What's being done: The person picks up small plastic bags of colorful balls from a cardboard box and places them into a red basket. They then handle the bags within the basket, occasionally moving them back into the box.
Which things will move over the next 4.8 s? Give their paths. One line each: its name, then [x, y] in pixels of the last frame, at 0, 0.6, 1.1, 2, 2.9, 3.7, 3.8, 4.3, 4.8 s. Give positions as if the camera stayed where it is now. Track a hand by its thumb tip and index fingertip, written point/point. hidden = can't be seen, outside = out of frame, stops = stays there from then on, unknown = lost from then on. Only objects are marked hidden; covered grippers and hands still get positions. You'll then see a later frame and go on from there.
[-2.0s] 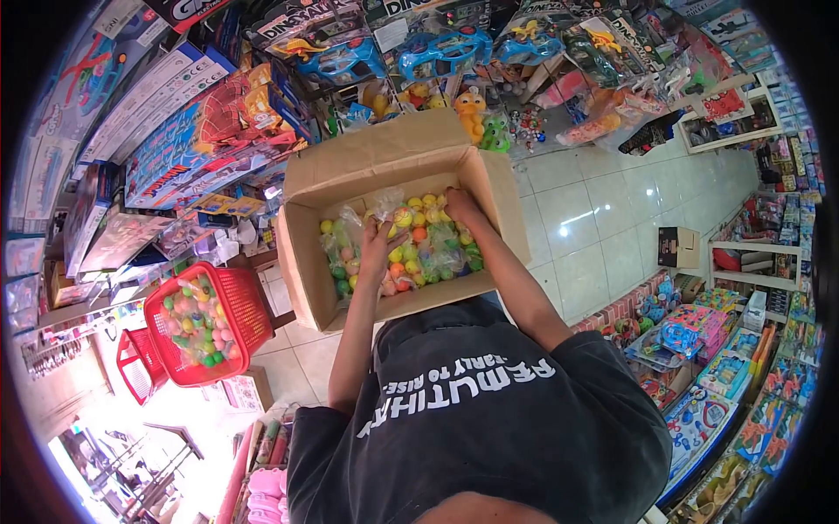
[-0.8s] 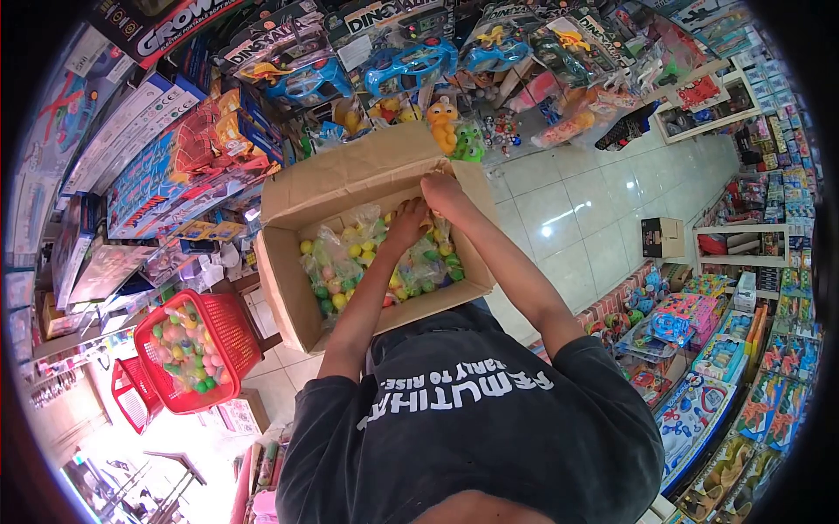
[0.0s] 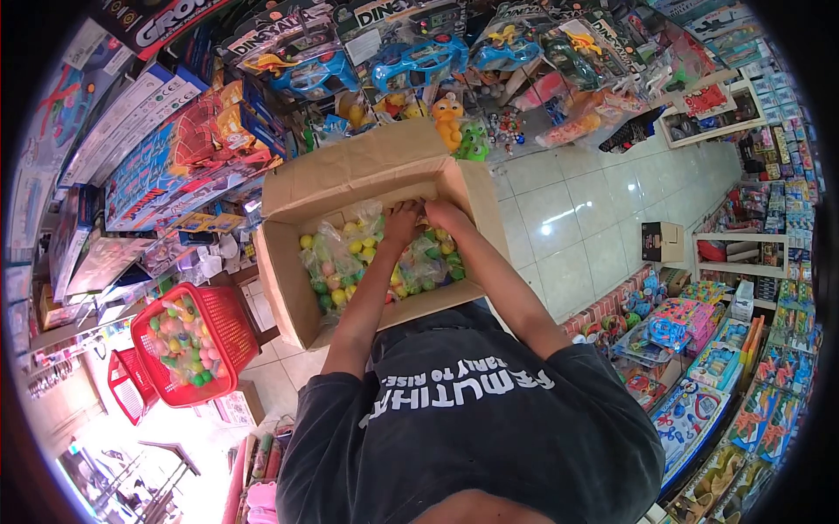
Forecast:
small clear bag of yellow balls: [438, 228] [435, 209] [433, 210] [431, 210] hidden hidden hidden hidden hidden
left hand: [423, 229]/[423, 207] [423, 224]/[427, 201] [413, 243]/[405, 213] [402, 365]/[399, 359] [329, 419]/[333, 415] [209, 431]/[207, 425] [187, 424]/[185, 418] [191, 375]/[183, 363] [190, 376]/[183, 366]
right hand: [430, 220]/[430, 215] [436, 240]/[433, 225] [441, 250]/[434, 226] [460, 342]/[458, 337] [371, 369]/[372, 363] [205, 416]/[205, 413] [191, 402]/[192, 398] [199, 368]/[187, 352] [198, 368]/[196, 360]

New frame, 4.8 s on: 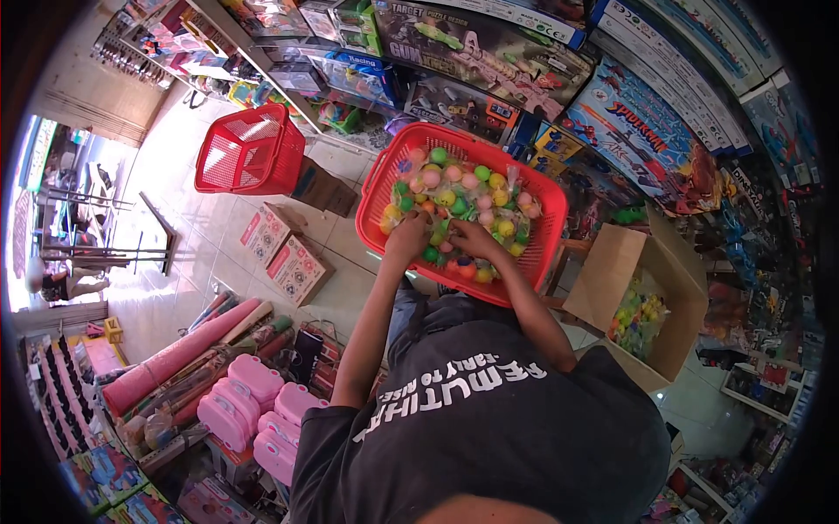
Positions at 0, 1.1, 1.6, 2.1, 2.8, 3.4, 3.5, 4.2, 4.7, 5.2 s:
small clear bag of yellow and green balls: [422, 220] [422, 206] [400, 202] [402, 206] [418, 238] [499, 295] [523, 308] [616, 389] [639, 379] [665, 329]
small clear bag of lime green balls: hidden hidden [443, 231] [439, 235] [470, 247] [520, 302] [547, 318] [631, 398] [652, 391] [684, 341]
left hand: [428, 237]/[427, 221] [414, 211]/[411, 209] [388, 210]/[385, 198] [391, 212]/[389, 201] [410, 233]/[417, 237] [499, 304]/[504, 285] [523, 315]/[526, 297] [622, 389]/[622, 377] [643, 377]/[644, 368] [667, 326]/[665, 321]
right hand: [449, 241]/[451, 233] [451, 206]/[448, 198] [430, 236]/[436, 214] [445, 242]/[447, 222] [494, 255]/[486, 242] [532, 289]/[523, 281] [563, 305]/[555, 296] [621, 396]/[629, 387] [647, 390]/[651, 384] [679, 346]/[682, 341]

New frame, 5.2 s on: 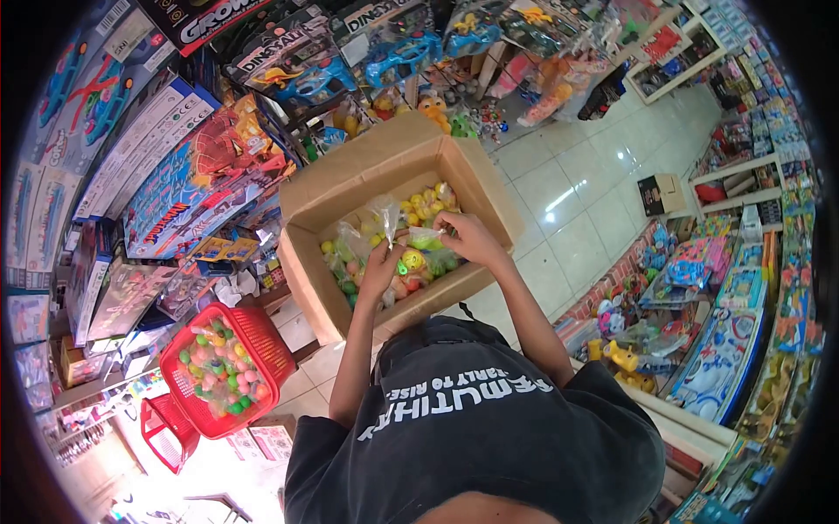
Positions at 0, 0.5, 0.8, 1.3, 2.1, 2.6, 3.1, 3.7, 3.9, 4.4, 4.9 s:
small clear bag of yellow and green balls: [404, 249] [389, 221] [387, 212] [400, 196] [413, 191] [410, 195] [412, 194] [402, 200] stops
small clear bag of lime green balls: [427, 237] [423, 186] [425, 181] stops
left hand: [402, 244]/[405, 234] [385, 216]/[391, 215] [384, 205]/[388, 203] [394, 198]/[391, 187] [411, 196]/[406, 176] [409, 208]/[405, 191] [405, 204]/[405, 187] [385, 233]/[387, 221] [392, 276]/[406, 274] [429, 316]/[439, 312] [412, 357]/[413, 354]
right hand: [443, 237]/[441, 228] [429, 181]/[428, 172] [432, 193]/[434, 183] [424, 199]/[420, 180] [428, 206]/[428, 183] [428, 208]/[423, 179] [427, 214]/[423, 181] [441, 230]/[442, 209] [459, 245]/[458, 250] [479, 299]/[477, 306] [469, 338]/[471, 336]

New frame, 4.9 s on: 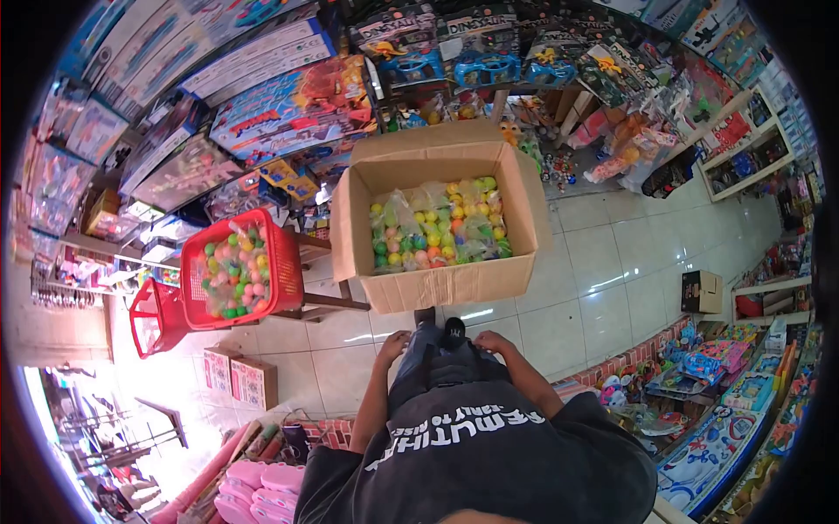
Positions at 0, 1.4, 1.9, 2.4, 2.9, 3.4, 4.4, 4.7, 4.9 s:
small yellow ball bag with twisted top: hidden hidden hidden [222, 252] [216, 253] [215, 257] [212, 260] [222, 261] [220, 283]
small clear bag of bright yellow balls: hidden [237, 241] [237, 241] [237, 237] [228, 249] [238, 252] [249, 262] [225, 263] [211, 279]
left hand: [410, 335]/[412, 335] [220, 354]/[224, 347] [215, 277]/[214, 265] [229, 262]/[227, 248] [234, 270]/[225, 245] [218, 262]/[222, 253] [209, 254]/[219, 253] [219, 265]/[226, 255] [218, 280]/[225, 267]
right hand: [470, 343]/[473, 343] [260, 331]/[261, 333] [244, 255]/[242, 245] [244, 243]/[243, 233] [227, 256]/[230, 249] [233, 244]/[236, 239] [255, 260]/[254, 252] [234, 261]/[235, 260] [221, 275]/[221, 274]

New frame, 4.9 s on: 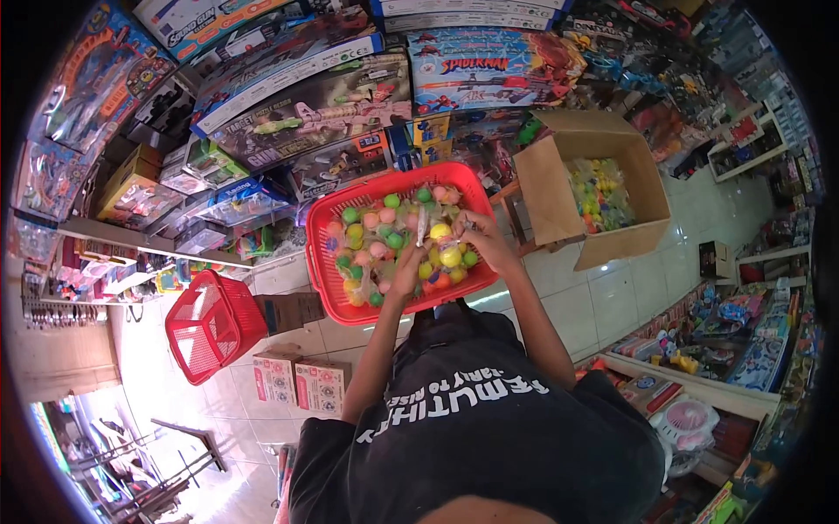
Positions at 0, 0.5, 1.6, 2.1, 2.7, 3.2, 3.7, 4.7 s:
small yellow ball bag with twisted top: [423, 252] [454, 279] [595, 266] [605, 217] [565, 182] [558, 174] [560, 170] [543, 176]
small clear bag of bright yellow balls: [446, 242] [481, 276] [634, 271] [644, 213] [592, 158] [575, 167] stops
left hand: [425, 247]/[429, 230] [478, 281]/[476, 268] [627, 268]/[622, 259] [629, 205]/[626, 204] [583, 167]/[583, 170] [580, 160]/[575, 158] [577, 161]/[570, 151] [565, 180]/[561, 162]
right hand: [459, 236]/[462, 235] [489, 288]/[489, 273] [641, 276]/[641, 267] [651, 225]/[654, 221] [598, 164]/[599, 157] [586, 182]/[581, 169] stops

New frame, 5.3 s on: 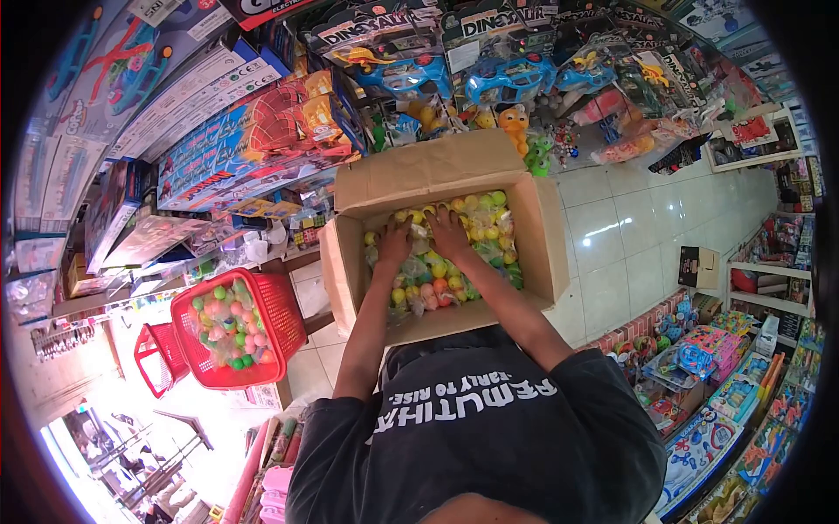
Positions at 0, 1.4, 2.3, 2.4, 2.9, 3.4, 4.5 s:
left hand: [410, 236]/[409, 217] [435, 316]/[446, 315] [424, 376]/[421, 371] [420, 381]/[418, 377] [375, 406]/[377, 400] [338, 418]/[341, 412] [226, 338]/[216, 327]
right hand: [433, 241]/[429, 210] [453, 286]/[455, 281] [473, 348]/[475, 345] [480, 342]/[484, 336] [430, 358]/[434, 353] [349, 383]/[352, 376] [237, 330]/[223, 314]

